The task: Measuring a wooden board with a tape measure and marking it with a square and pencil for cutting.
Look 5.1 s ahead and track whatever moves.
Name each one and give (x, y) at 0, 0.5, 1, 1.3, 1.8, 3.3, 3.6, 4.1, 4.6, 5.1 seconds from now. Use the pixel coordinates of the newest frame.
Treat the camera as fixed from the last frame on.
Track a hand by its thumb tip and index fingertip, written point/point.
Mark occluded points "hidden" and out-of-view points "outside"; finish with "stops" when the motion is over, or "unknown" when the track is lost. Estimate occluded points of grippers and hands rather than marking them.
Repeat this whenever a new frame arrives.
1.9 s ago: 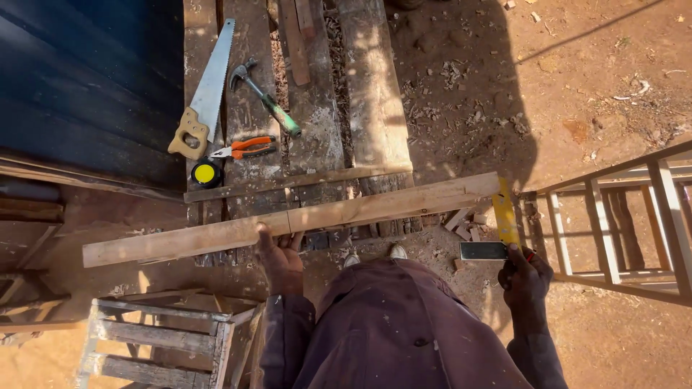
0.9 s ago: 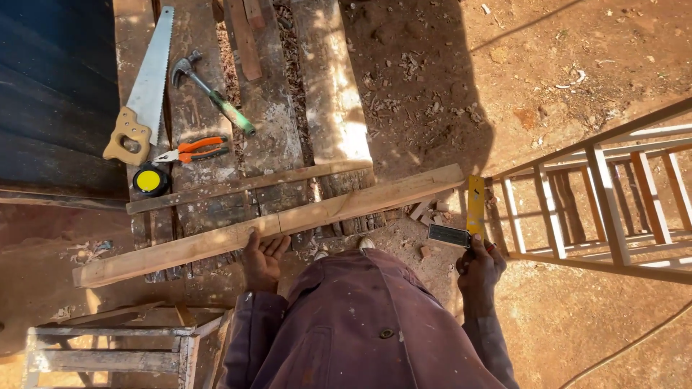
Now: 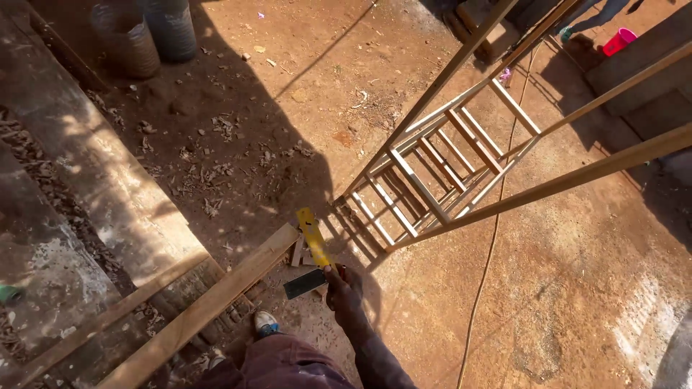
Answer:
long wooden board: (116, 384) (120, 380) outside outside outside outside outside outside outside outside
yellow try square with black handle: (316, 246) (214, 296) (170, 352) (148, 362) (92, 381) outside outside (147, 384) (156, 385) outside
red pencil: hidden hidden hidden hidden outside outside outside (209, 384) outside outside
right hand: (325, 265)/(327, 282) (229, 316)/(247, 330) (189, 382)/outside (167, 388)/outside outside outside outside outside outside outside

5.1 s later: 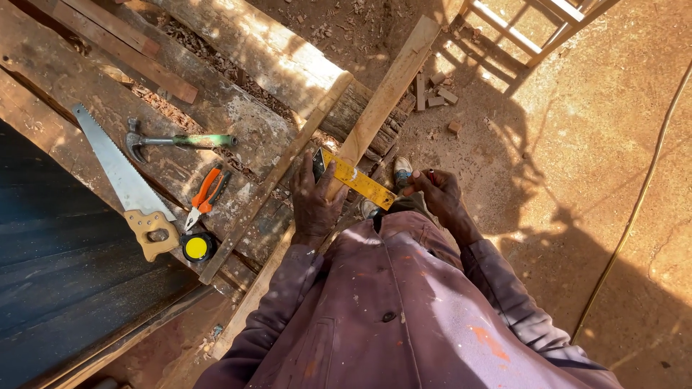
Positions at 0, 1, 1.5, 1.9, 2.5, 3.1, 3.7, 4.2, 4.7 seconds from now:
long wooden board: (333, 189) (333, 190) (329, 190) (322, 194) (317, 193) (323, 187) stops
yellow try square with black handle: (355, 178) (354, 177) (352, 176) (349, 176) (346, 175) (357, 165) stops
red pencil: (426, 177) (427, 175) (391, 164) (359, 166) (365, 167) (415, 175) (413, 169) stops
left hand: (346, 184)/(334, 160) (346, 184)/(333, 160) (345, 183)/(333, 162) (343, 183)/(331, 163) (342, 182)/(331, 161) (352, 173)/(337, 150) stops
right hand: (412, 172)/(406, 182) (423, 168)/(415, 181) (381, 154)/(377, 164) (360, 169)/(354, 165) (367, 163)/(367, 172) (423, 175)/(418, 172) (417, 169)/(414, 167) stops

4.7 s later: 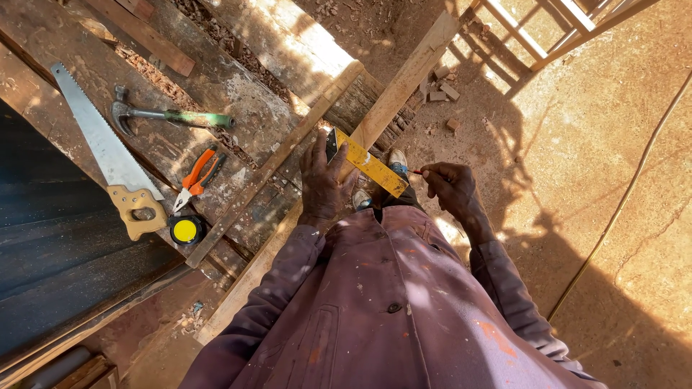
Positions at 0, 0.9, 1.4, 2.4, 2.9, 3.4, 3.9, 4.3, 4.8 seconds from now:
long wooden board: (328, 179) (327, 180) (327, 181) (325, 181) (334, 178) (350, 160) (363, 150) stops
yellow try square with black handle: (363, 161) (364, 160) (362, 160) (361, 159) (395, 122) (444, 62) (444, 65) (452, 55) (456, 50)
red pencil: (419, 173) (416, 170) (388, 153) (425, 174) (460, 137) (539, 63) (523, 81) (534, 65) (528, 73)
left hand: (357, 168)/(345, 145) (356, 168)/(344, 144) (356, 166)/(345, 144) (355, 167)/(343, 143) (393, 135)/(375, 103) (435, 74)/(427, 37) (435, 77)/(427, 40) (443, 68)/(434, 30) (447, 61)/(439, 22)
right hand: (425, 174)/(420, 172) (423, 171)/(417, 169) (397, 153)/(389, 146) (434, 173)/(425, 171) (469, 136)/(459, 135) (550, 59)/(539, 60) (530, 81)/(519, 83) (542, 63)/(531, 67) (538, 71)/(528, 77)

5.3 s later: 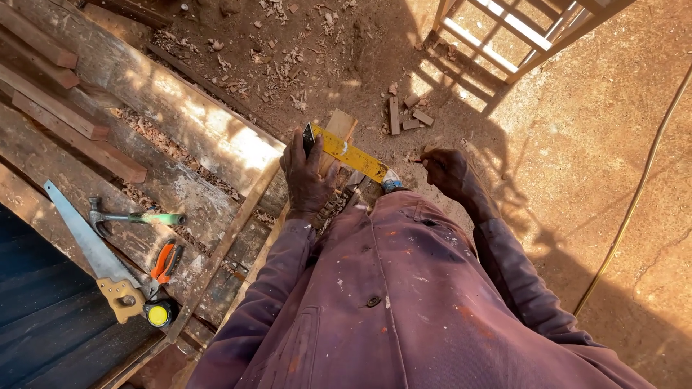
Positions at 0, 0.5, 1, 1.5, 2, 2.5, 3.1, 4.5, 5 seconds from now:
long wooden board: (258, 263) (259, 262) (261, 262) (254, 278) (251, 275) (253, 267) (256, 262) (264, 250) (259, 259)
yellow try square with black handle: (344, 151) (344, 150) (343, 150) (336, 148) (337, 148) (346, 141) (350, 135) (349, 121) (347, 122)
red pencil: (418, 161) (416, 156) (386, 131) (333, 130) (376, 144) (409, 158) (414, 154) (401, 107) (359, 112)
left hand: (339, 162)/(321, 134) (337, 160)/(320, 133) (337, 161)/(319, 134) (338, 158)/(319, 134) (333, 160)/(316, 134) (341, 151)/(322, 124) (344, 144)/(326, 118) (346, 132)/(329, 103) (344, 132)/(326, 104)
right hand: (424, 159)/(420, 163) (421, 155)/(415, 157) (392, 131)/(385, 129) (339, 132)/(331, 131) (383, 142)/(375, 146) (414, 154)/(410, 156) (420, 152)/(417, 154) (410, 108)/(403, 108) (367, 114)/(357, 114)

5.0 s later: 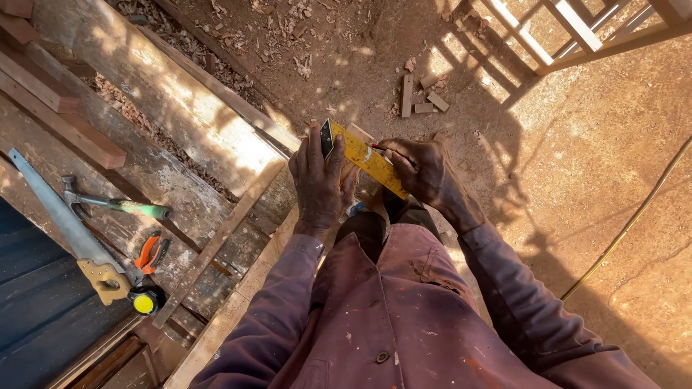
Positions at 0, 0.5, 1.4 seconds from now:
long wooden board: (251, 285) (247, 290) (245, 299)
yellow try square with black handle: (362, 157) (357, 156) (340, 158)
red pencil: (378, 148) (397, 167) (426, 197)
left hand: (357, 166)/(340, 134) (357, 166)/(338, 135) (309, 162)/(306, 146)
right hand: (388, 153)/(376, 150) (359, 131)/(348, 129) (438, 199)/(434, 193)

